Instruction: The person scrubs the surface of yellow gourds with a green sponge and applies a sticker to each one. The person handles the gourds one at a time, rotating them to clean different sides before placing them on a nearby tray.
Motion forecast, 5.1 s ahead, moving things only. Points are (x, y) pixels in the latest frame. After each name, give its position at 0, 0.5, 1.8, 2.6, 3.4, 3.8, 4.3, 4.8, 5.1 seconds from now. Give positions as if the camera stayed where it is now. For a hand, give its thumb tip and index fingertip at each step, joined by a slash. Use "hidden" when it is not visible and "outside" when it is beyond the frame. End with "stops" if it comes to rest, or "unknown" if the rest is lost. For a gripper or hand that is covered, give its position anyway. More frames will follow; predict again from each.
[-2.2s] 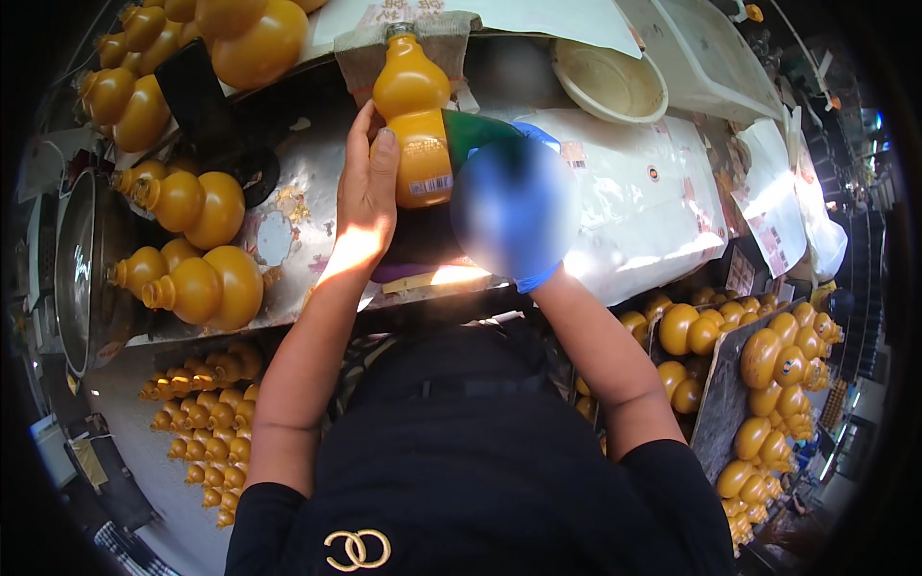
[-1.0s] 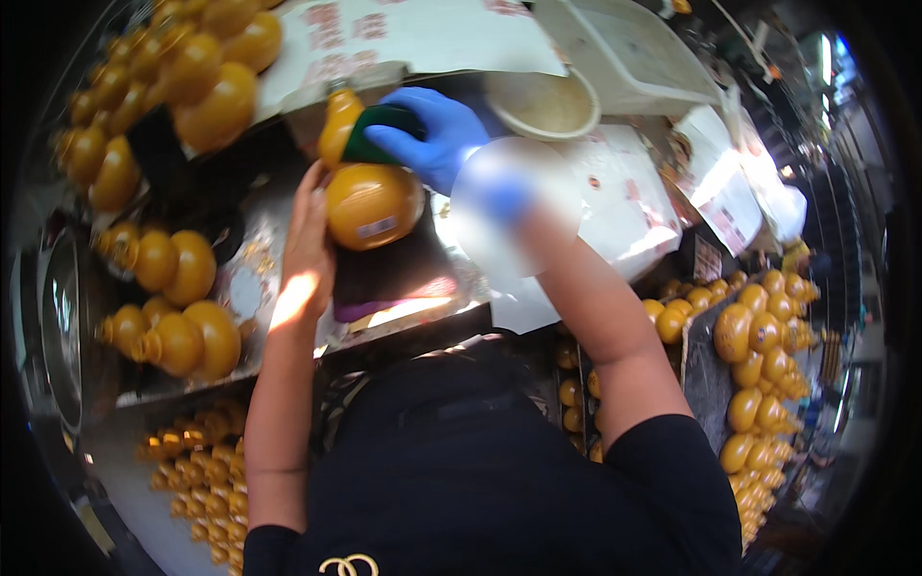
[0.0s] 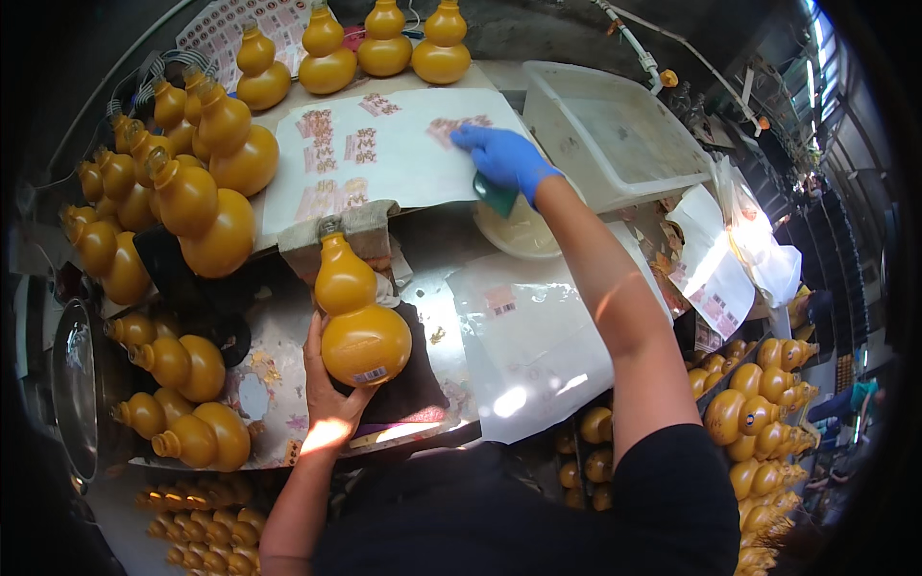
flat green scraper: (494, 194) (501, 248) (447, 407) (445, 384) (449, 385) (446, 384) (449, 390) (453, 333) (394, 365)
lettering decal: (445, 131) (459, 185) (361, 349) (357, 333) (362, 335) stops
left hand: (382, 378)/(316, 317) (380, 372)/(316, 306) (362, 363)/(325, 298) (370, 376)/(327, 305) (350, 354)/(330, 304) (346, 349)/(328, 302) (350, 357)/(329, 306) (317, 345)/(326, 299) (349, 354)/(321, 301)
right hand: (471, 149)/(456, 141) (491, 194)/(480, 192) (391, 350)/(402, 346) (380, 339)/(401, 313) (389, 339)/(400, 309) (387, 339)/(396, 310) (387, 344)/(395, 315) (476, 312)/(448, 310) (392, 384)/(404, 358)

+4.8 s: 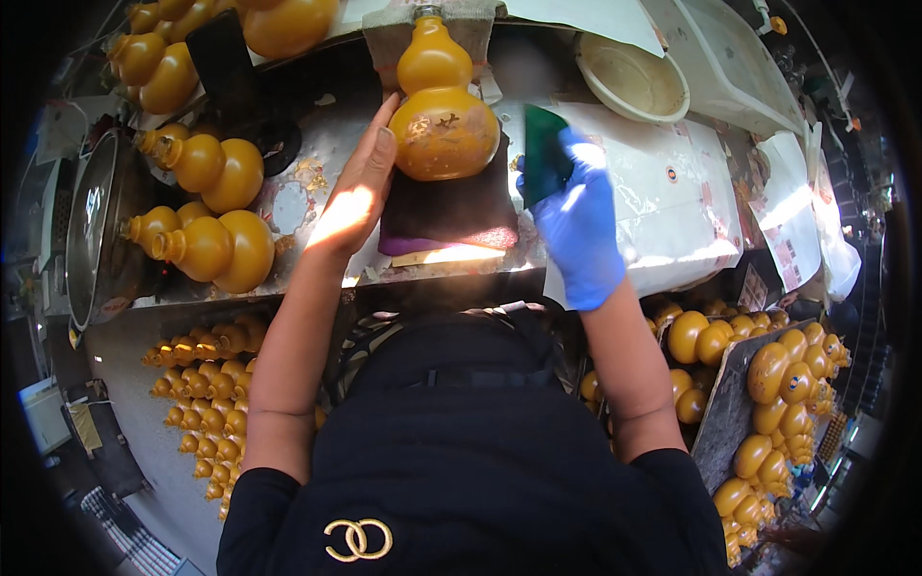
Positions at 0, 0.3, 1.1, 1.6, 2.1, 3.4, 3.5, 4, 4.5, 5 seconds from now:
flat green scraper: (543, 151) (471, 169) (441, 202) (563, 183) (523, 190) (525, 191) (526, 191) (535, 187) (526, 196) (524, 188)
left hand: (385, 126)/(400, 99) (421, 143)/(393, 101) (393, 128)/(407, 102) (434, 134)/(399, 89) (427, 126)/(405, 97) (404, 115)/(409, 101) (403, 115)/(409, 101) (411, 113)/(392, 86) (451, 112)/(416, 74) (426, 92)/(417, 82)
right hand: (576, 130)/(540, 128) (464, 190)/(484, 163) (448, 224)/(433, 187) (550, 128)/(525, 141) (469, 121)/(463, 137) (474, 111)/(464, 145) (475, 111)/(465, 145) (491, 104)/(471, 142) (480, 118)/(467, 149) (474, 98)/(466, 144)

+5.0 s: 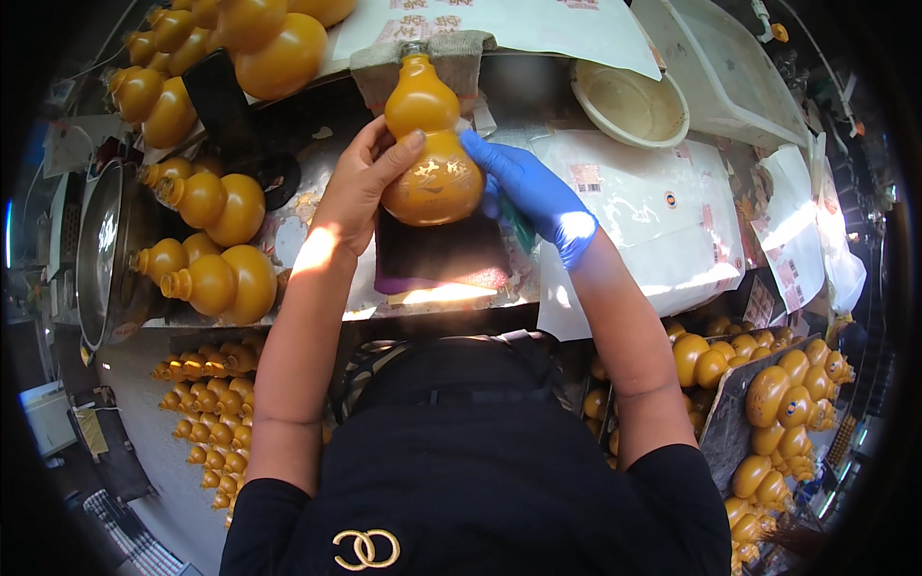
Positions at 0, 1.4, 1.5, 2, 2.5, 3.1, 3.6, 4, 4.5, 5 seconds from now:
flat green scraper: (517, 225) (530, 203) (552, 205) (522, 205) (497, 182) (464, 218) (457, 178) (451, 125) (441, 127) (469, 147)
left hand: (416, 133)/(411, 117) (366, 147)/(389, 130) (372, 152)/(386, 128) (407, 155)/(411, 131) (374, 152)/(392, 126) (376, 148)/(404, 129) (371, 156)/(404, 137) (354, 145)/(405, 132) (354, 148)/(405, 139) (397, 148)/(406, 130)
right hand: (466, 136)/(462, 179) (551, 129)/(507, 155) (558, 144)/(519, 157) (450, 154)/(453, 164) (503, 170)/(508, 143) (464, 229)/(465, 206) (445, 195)/(441, 158) (452, 125)/(444, 92) (439, 138)/(432, 97) (466, 146)/(471, 114)

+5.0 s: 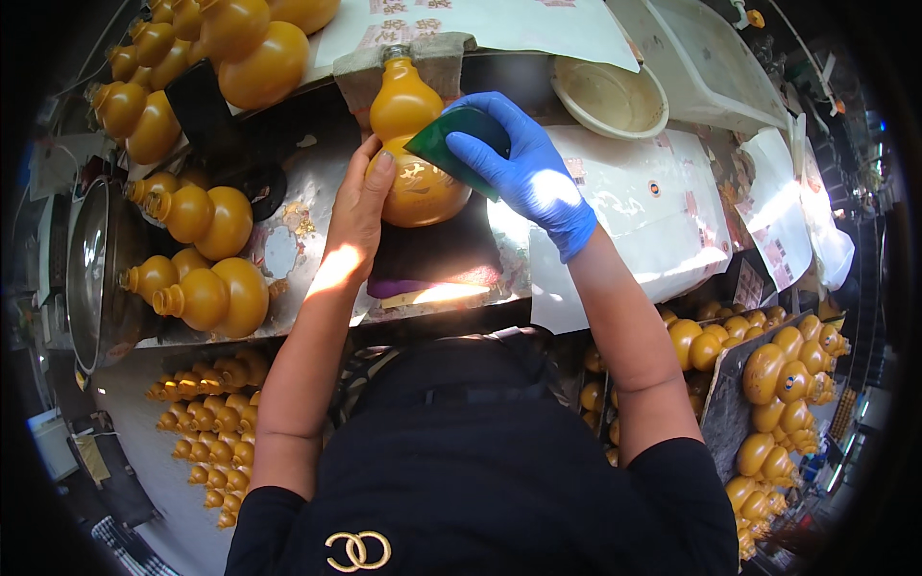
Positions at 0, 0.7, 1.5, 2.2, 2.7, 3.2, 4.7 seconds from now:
flat green scraper: (454, 145) (474, 161) (420, 221) (414, 153) (435, 120) (434, 104) (699, 247)
left hand: (383, 150)/(389, 133) (348, 151)/(377, 132) (368, 150)/(399, 137) unknown
right hand: (451, 144)/(453, 114) (463, 153)/(489, 129) (428, 251)/(405, 238) (418, 159)/(418, 123) (435, 126)/(433, 96) (444, 112)/(451, 82) (717, 238)/(715, 252)

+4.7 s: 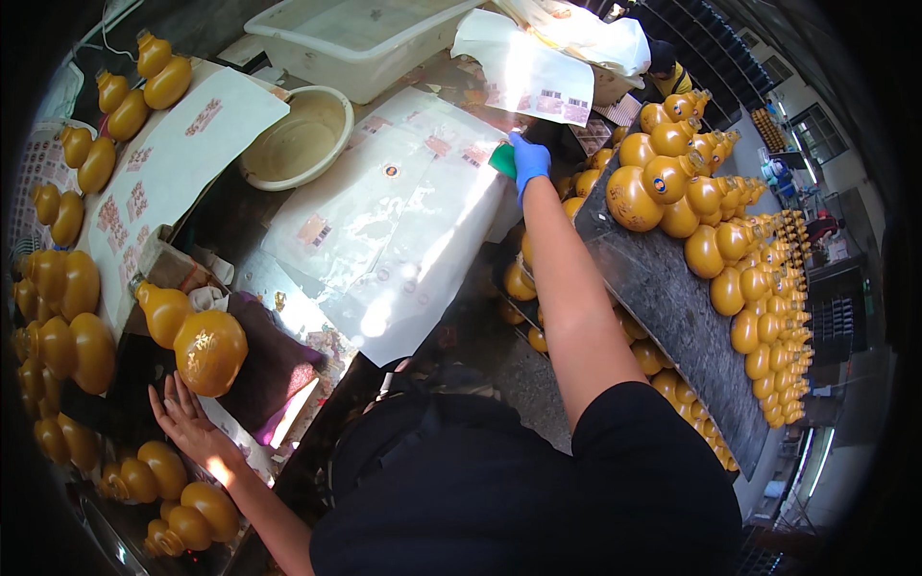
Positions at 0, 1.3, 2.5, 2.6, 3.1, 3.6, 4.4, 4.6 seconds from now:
yellow gourd-shaped bottle: (194, 338) (194, 338) (207, 333) (207, 335) (212, 329) stops
flat green scraper: (503, 160) (277, 329) (213, 266) (195, 279) (258, 304) (254, 308) stops
lettering decal: (206, 350) (206, 350) (222, 349) (222, 350) (229, 345) stops
small round sticker: hidden (155, 290) (173, 314) stops
left hand: (164, 406)/(154, 385) (151, 335)/(148, 316) (161, 323)/(150, 307) (163, 322)/(154, 307) (164, 325)/(162, 311) (161, 319)/(162, 303) stops
right hand: (510, 139)/(520, 149) (174, 277)/(167, 280) (164, 310)/(157, 299) (132, 298)/(134, 281) (174, 313)/(204, 298) (167, 301)/(201, 301) stops

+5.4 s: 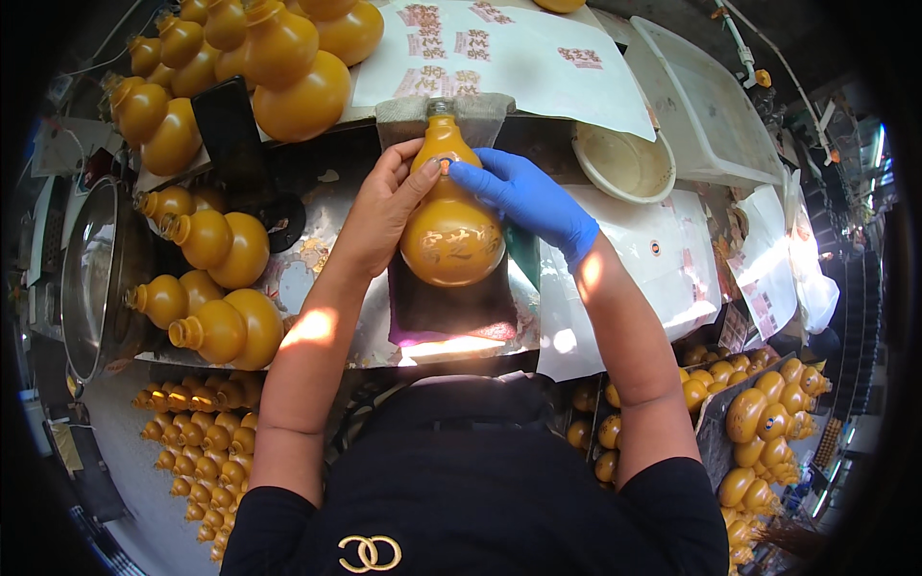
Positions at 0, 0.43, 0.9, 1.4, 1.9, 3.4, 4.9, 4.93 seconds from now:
flat green scraper: (523, 252) (521, 250) (522, 250) (528, 243) (534, 248) (534, 238) (479, 189) (478, 187)
left hand: (434, 160)/(437, 146) (434, 152)/(437, 147) (427, 143)/(436, 145) (425, 149)/(438, 147) (434, 171)/(437, 144) (425, 139)/(443, 148) (431, 155)/(456, 154) (431, 155)/(456, 154)
right hand: (456, 166)/(457, 180) (454, 154)/(453, 178) (463, 146)/(455, 181) (461, 149)/(461, 171) (455, 174)/(465, 167) (486, 141)/(467, 172) (493, 194)/(475, 182) (492, 196)/(474, 185)

